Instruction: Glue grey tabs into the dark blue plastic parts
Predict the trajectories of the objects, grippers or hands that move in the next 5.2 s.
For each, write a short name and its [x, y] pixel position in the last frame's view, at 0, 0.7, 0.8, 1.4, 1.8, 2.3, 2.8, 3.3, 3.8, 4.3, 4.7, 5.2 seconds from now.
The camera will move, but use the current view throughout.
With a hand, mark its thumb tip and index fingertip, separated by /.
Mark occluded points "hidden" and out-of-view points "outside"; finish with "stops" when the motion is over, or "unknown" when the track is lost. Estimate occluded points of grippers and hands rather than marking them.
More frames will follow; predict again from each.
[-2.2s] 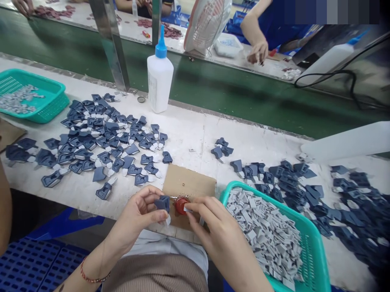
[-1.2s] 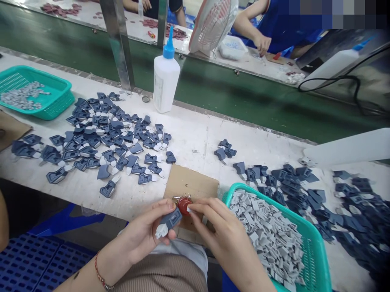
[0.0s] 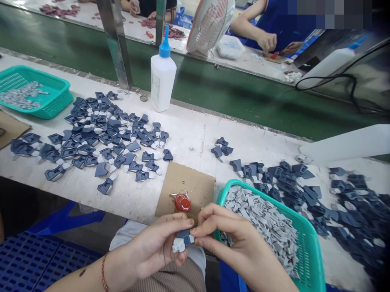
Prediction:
dark blue plastic part: [183, 239] [188, 231] [188, 229] [159, 186] hidden hidden hidden [150, 175] stops
dark blue plastic part: [217, 152] [217, 152] [217, 152] [217, 152] [217, 152] [219, 153] [218, 153] [211, 185] [166, 194] [166, 201] [168, 203] [170, 201]
small grey tab: hidden hidden hidden hidden hidden [252, 219] [254, 223] [254, 220] [206, 209] [184, 202] stops
left hand: [196, 217]/[192, 227] [208, 243]/[200, 236] [201, 234]/[199, 230] [160, 187]/[167, 185] [170, 180]/[176, 175] [218, 156]/[225, 156] [221, 158]/[225, 156] [220, 180]/[228, 181] [170, 193]/[170, 188] [168, 201]/[170, 197] [169, 202]/[172, 197] [173, 202]/[174, 198]
right hand: [195, 233]/[191, 240] [209, 237]/[201, 239] [223, 235]/[213, 236] [236, 210]/[230, 207] [237, 212]/[228, 208] [260, 226]/[251, 217] [267, 233]/[252, 225] [267, 237]/[251, 220] [214, 214]/[206, 209] [191, 203]/[184, 206] stops

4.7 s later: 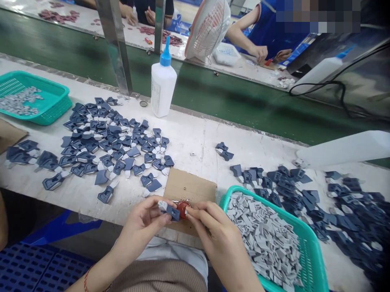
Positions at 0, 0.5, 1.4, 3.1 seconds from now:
dark blue plastic part: [170, 211] [172, 210] [195, 220] [147, 203]
small grey tab: [186, 212] [186, 212] [204, 225] hidden
heap of dark blue plastic parts: [291, 190] [291, 190] [291, 190] [283, 183]
left hand: [171, 211]/[174, 206] [175, 212]/[176, 206] [200, 228]/[201, 219] [154, 208]/[154, 193]
right hand: [193, 211]/[186, 216] [194, 212]/[186, 216] [204, 228]/[202, 228] [278, 200]/[286, 180]

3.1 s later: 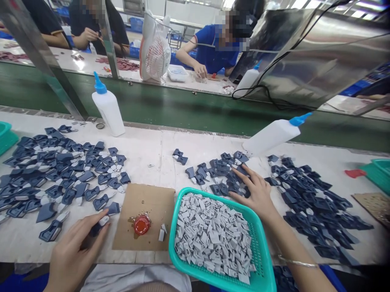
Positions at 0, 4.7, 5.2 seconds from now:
right hand: [230, 190]/[233, 170] [247, 186]/[251, 174] [245, 178]/[244, 168]

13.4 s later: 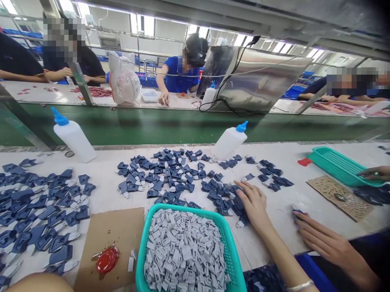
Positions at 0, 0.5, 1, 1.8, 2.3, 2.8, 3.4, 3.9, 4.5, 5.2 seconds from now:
heap of dark blue plastic parts: [186, 180] [182, 178] [180, 177] [187, 171] stops
dark blue plastic part: hidden hidden [152, 193] [125, 203] [77, 241] [72, 265] [72, 271] [63, 269] [71, 264] [72, 262]
small grey tab: hidden hidden hidden hidden hidden [175, 230] [160, 237] [151, 240] [97, 251] [99, 254]
right hand: [239, 190]/[234, 182] [208, 192]/[209, 176] [210, 182]/[207, 175] [169, 221]/[166, 218] [164, 226]/[164, 224] [173, 226]/[176, 219] [163, 247]/[156, 239] [152, 245]/[153, 233] [103, 257]/[95, 258] [105, 260]/[96, 260]

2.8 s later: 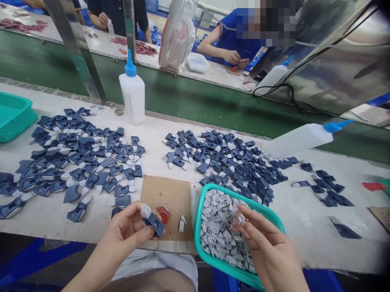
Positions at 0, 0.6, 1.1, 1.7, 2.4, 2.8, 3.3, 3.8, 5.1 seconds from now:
dark blue plastic part: [153, 221] [155, 226] [144, 221] [142, 216] [143, 215] [144, 216] [144, 217] [149, 217] [165, 224]
small grey tab: [241, 219] [219, 219] [221, 222] [165, 214] [165, 216] [163, 216] [160, 217] [167, 215] [168, 231]
left hand: [156, 220]/[155, 218] [158, 228]/[157, 223] [147, 223]/[144, 220] [143, 219]/[143, 212] [143, 219]/[142, 212] [144, 219]/[144, 212] [144, 220]/[145, 213] [151, 220]/[151, 212] [175, 239]/[174, 209]
right hand: [244, 216]/[238, 209] [222, 229]/[213, 219] [224, 227]/[222, 216] [172, 221]/[164, 219] [171, 223]/[164, 221] [169, 224]/[162, 222] [167, 222]/[161, 227] [174, 219]/[171, 227] [184, 250]/[169, 238]

